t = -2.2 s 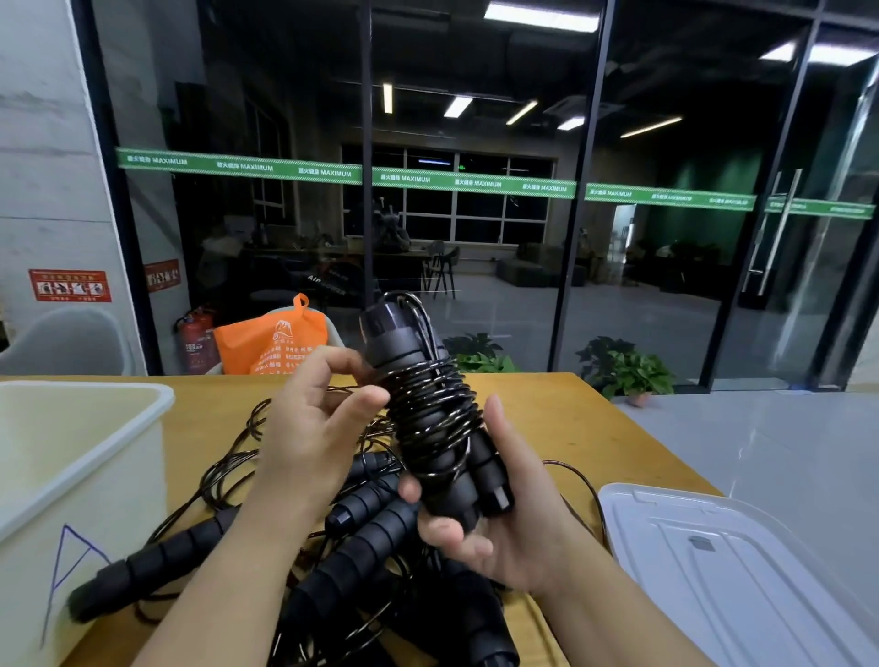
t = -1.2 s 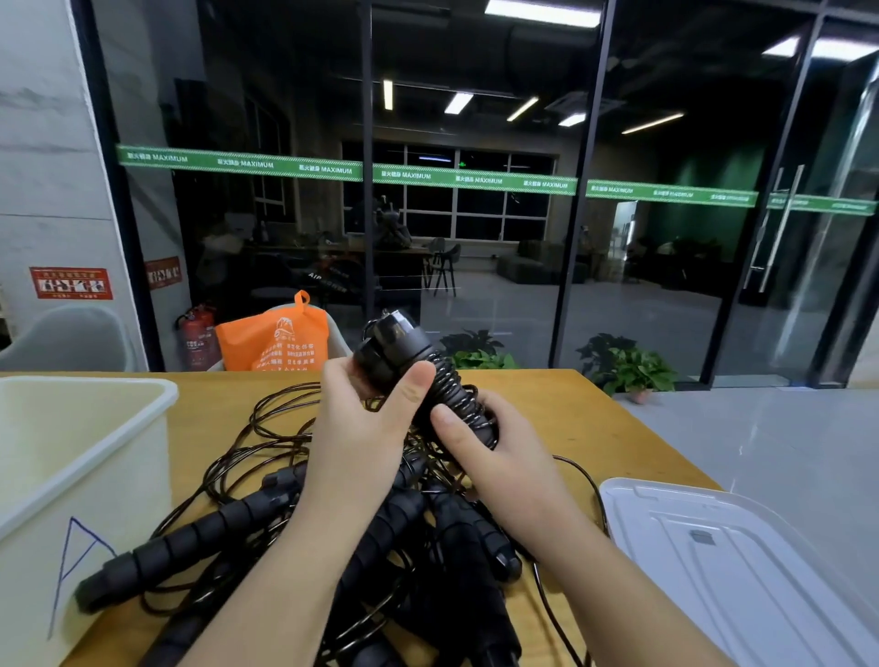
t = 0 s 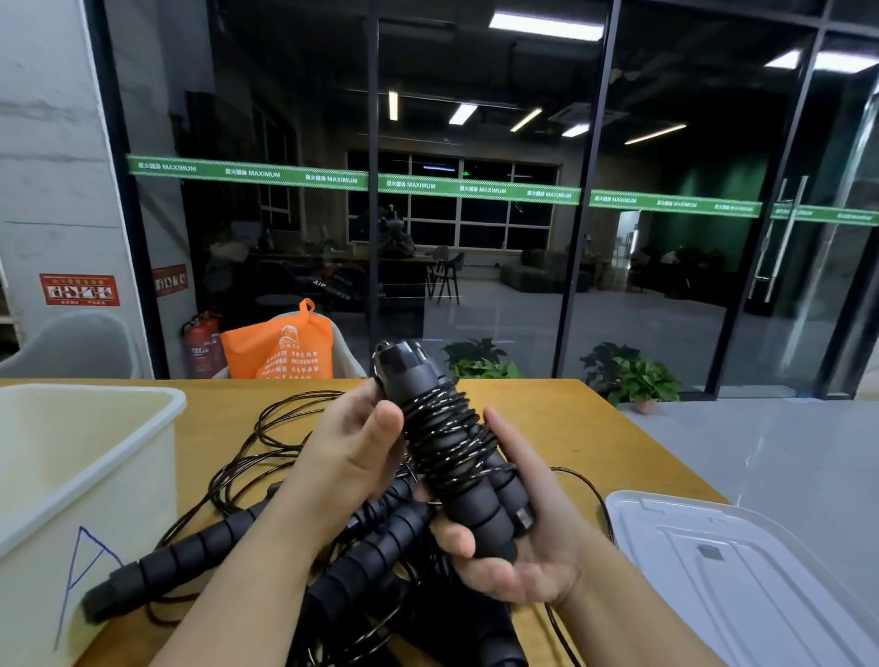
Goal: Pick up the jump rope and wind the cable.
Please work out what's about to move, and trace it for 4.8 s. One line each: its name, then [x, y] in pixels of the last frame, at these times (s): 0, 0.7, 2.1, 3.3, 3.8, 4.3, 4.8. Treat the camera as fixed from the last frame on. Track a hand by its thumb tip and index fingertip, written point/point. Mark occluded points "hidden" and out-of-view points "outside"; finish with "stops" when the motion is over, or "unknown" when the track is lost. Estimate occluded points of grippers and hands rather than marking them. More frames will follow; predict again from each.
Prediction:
black jump rope with foam handles: [448, 443] [436, 415] [468, 535] [459, 538] [460, 545] [474, 560] [470, 558]
left hand: [412, 416]/[436, 403] [469, 401]/[403, 383] [442, 490]/[486, 505] [487, 469]/[482, 520] [481, 479]/[478, 516] [477, 457]/[473, 526] [471, 473]/[474, 517]
right hand: [471, 406]/[396, 488] [415, 462]/[442, 362] [474, 498]/[467, 463] [617, 483]/[622, 493] [621, 446]/[584, 459] [515, 491]/[518, 442] [518, 499]/[511, 468]

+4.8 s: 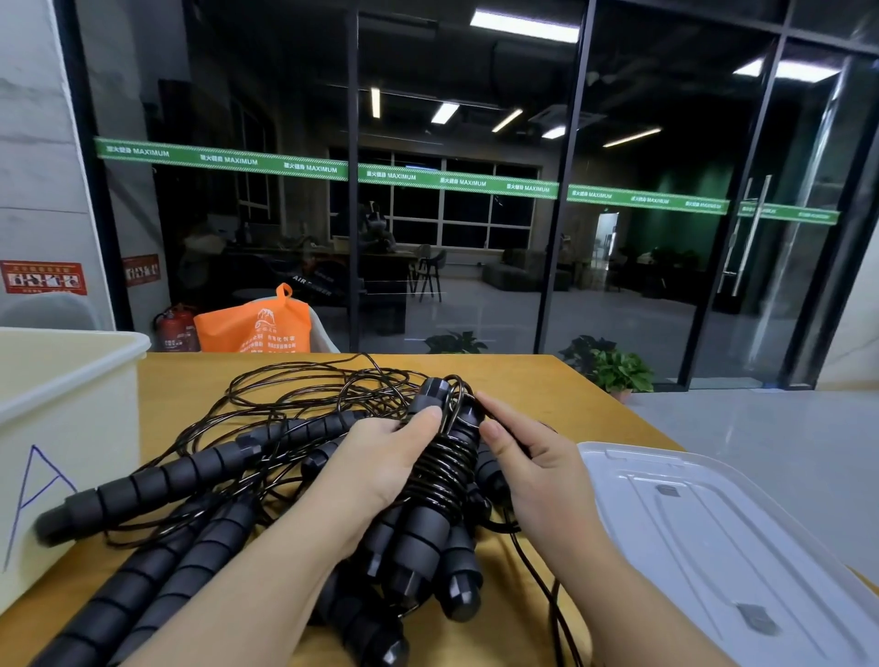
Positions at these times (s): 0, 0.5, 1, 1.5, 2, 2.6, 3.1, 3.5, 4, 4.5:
black jump rope with foam handles: [434, 481] [426, 483] [435, 479] [436, 482] [444, 485] [429, 456] [454, 472] [440, 465] [443, 437] [458, 431]
left hand: [437, 404]/[440, 448] [424, 399]/[433, 451] [421, 390]/[441, 444] [427, 392]/[445, 444] [437, 396]/[451, 446] [390, 366]/[433, 404] [420, 378]/[468, 422] [407, 372]/[455, 413] [399, 368]/[448, 393] [407, 372]/[429, 374]
right hand: [481, 425]/[474, 392] [468, 413]/[430, 400] [473, 420]/[468, 404] [480, 417]/[464, 409] [475, 416]/[462, 402] [464, 412]/[423, 451] [485, 412]/[459, 412] [428, 442]/[439, 399] [406, 439]/[462, 385] [441, 425]/[461, 377]

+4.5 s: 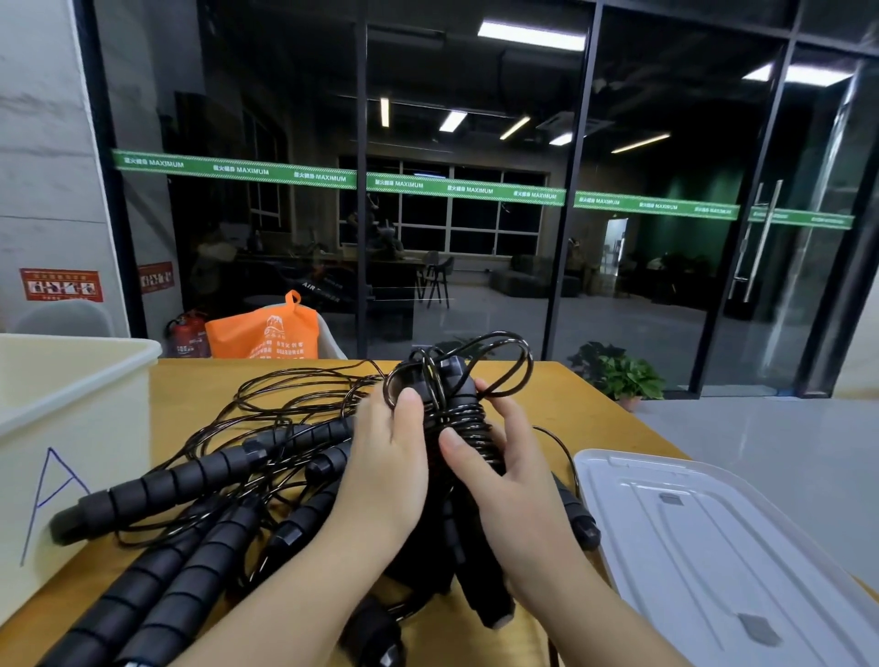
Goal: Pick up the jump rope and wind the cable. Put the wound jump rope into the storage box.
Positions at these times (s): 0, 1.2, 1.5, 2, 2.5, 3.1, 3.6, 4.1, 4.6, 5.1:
black jump rope with foam handles: [456, 437] [522, 419] [510, 414] [499, 398] [506, 424] [433, 433] [405, 467] [375, 434] [281, 397] [296, 370]
white storage box marked A: [66, 454] [66, 454] [66, 454] [66, 454] [66, 454] [66, 454] [66, 454] [66, 454] [66, 454] outside
left hand: [407, 379]/[430, 381] [503, 359]/[457, 422] [409, 364]/[369, 344] [481, 383]/[438, 425] [435, 400]/[435, 401] [389, 381]/[422, 381] [392, 401]/[416, 347] [328, 308]/[342, 273] [235, 432]/[266, 330] [124, 400]/[188, 350]
right hand: [439, 431]/[459, 384] [516, 402]/[534, 368] [512, 393]/[538, 357] [489, 407]/[518, 349] [505, 403]/[501, 400] [423, 485]/[433, 389] [417, 520]/[409, 401] [386, 508]/[390, 398] [289, 447]/[313, 360] [294, 413]/[329, 338]

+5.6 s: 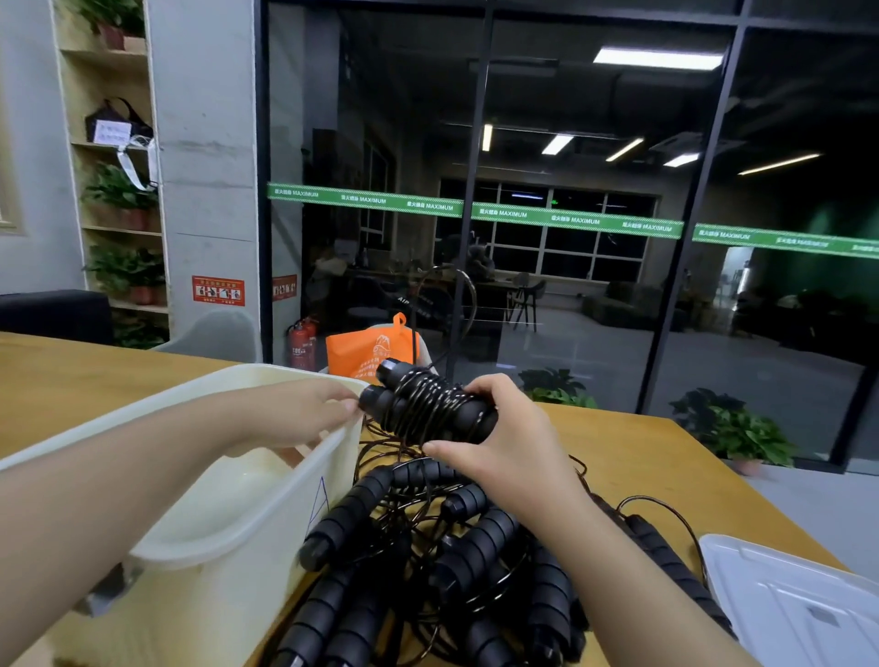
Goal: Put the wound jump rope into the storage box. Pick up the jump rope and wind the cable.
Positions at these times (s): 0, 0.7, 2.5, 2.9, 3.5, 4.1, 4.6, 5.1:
black jump rope with foam handles: [429, 406] [294, 374] [267, 454] stops
black jump rope with foam handles: hidden hidden hidden hidden [553, 601] [553, 601] [553, 601] [602, 623]
white storage box marked A: [192, 516] [205, 494] stops
left hand: [357, 396]/[367, 398] [299, 320]/[302, 353] [282, 460]/[295, 435] unknown
right hand: [422, 447]/[457, 390] [304, 375]/[321, 364] [333, 400]/[325, 408] [336, 401]/[323, 405] [414, 445]/[402, 438] [510, 527]/[510, 496] [560, 514]/[580, 510] [562, 519]/[573, 554]

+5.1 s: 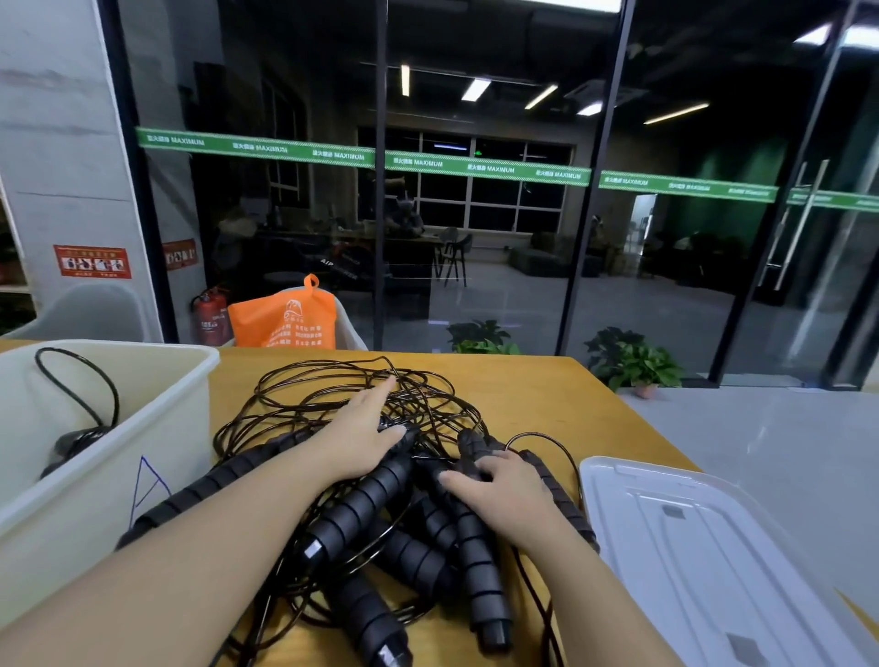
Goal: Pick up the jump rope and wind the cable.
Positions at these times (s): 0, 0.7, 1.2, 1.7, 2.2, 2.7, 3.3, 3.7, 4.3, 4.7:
black jump rope with foam handles: [478, 557] [502, 521] [500, 524] [491, 501] [482, 456] [479, 456] [487, 452] [483, 438] [328, 380] [300, 384]
left hand: [404, 425]/[391, 367] [312, 384]/[334, 383] [316, 407]/[318, 408] [356, 335]/[356, 345] [371, 194]/[375, 202] [357, 120]/[367, 132] [395, 287]/[378, 244] [325, 240]/[316, 282] [271, 210]/[297, 216] [321, 321]/[285, 309]
right hand: [438, 466]/[455, 497] [492, 441]/[482, 423] [476, 440]/[466, 442] [478, 439]/[467, 438] [474, 433]/[496, 404] [488, 305]/[529, 311] [469, 207]/[431, 224] [412, 281]/[407, 276] [285, 303]/[347, 262] [299, 237]/[283, 218]

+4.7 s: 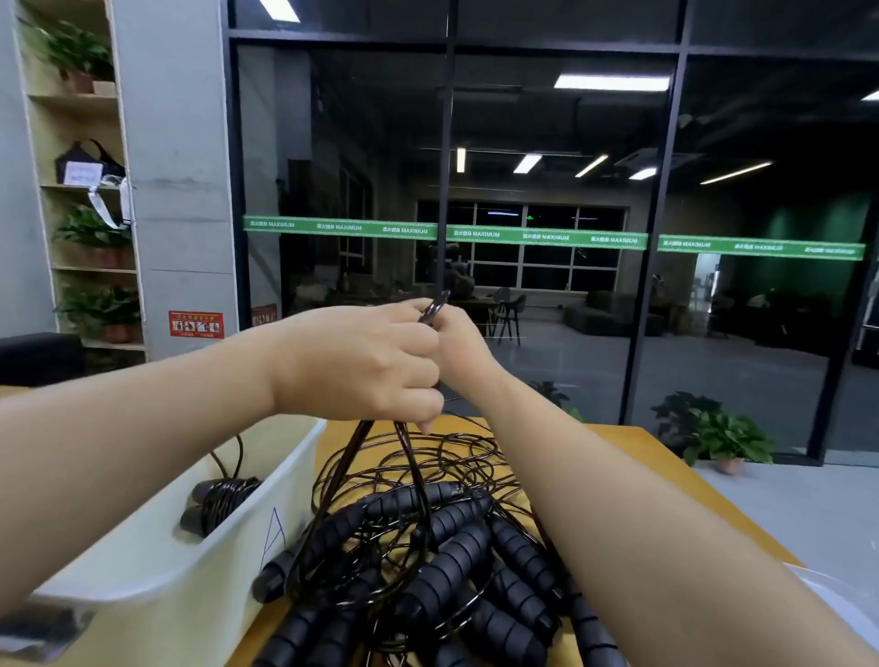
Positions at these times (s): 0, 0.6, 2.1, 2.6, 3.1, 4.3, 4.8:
black jump rope with foam handles: [412, 454] [495, 481] [484, 481] [554, 463] [516, 427] [495, 520] [506, 555]
left hand: [440, 405]/[411, 394] [469, 410]/[444, 370] [449, 330]/[431, 333] [448, 379]/[429, 390] [441, 430]/[434, 354] [492, 458]/[492, 449] [495, 490]/[518, 492]
right hand: [405, 326]/[392, 310] [423, 309]/[408, 294] [492, 461]/[498, 467] [552, 339]/[551, 366] [580, 256]/[565, 283] [525, 412]/[519, 409] [515, 537]/[509, 518]

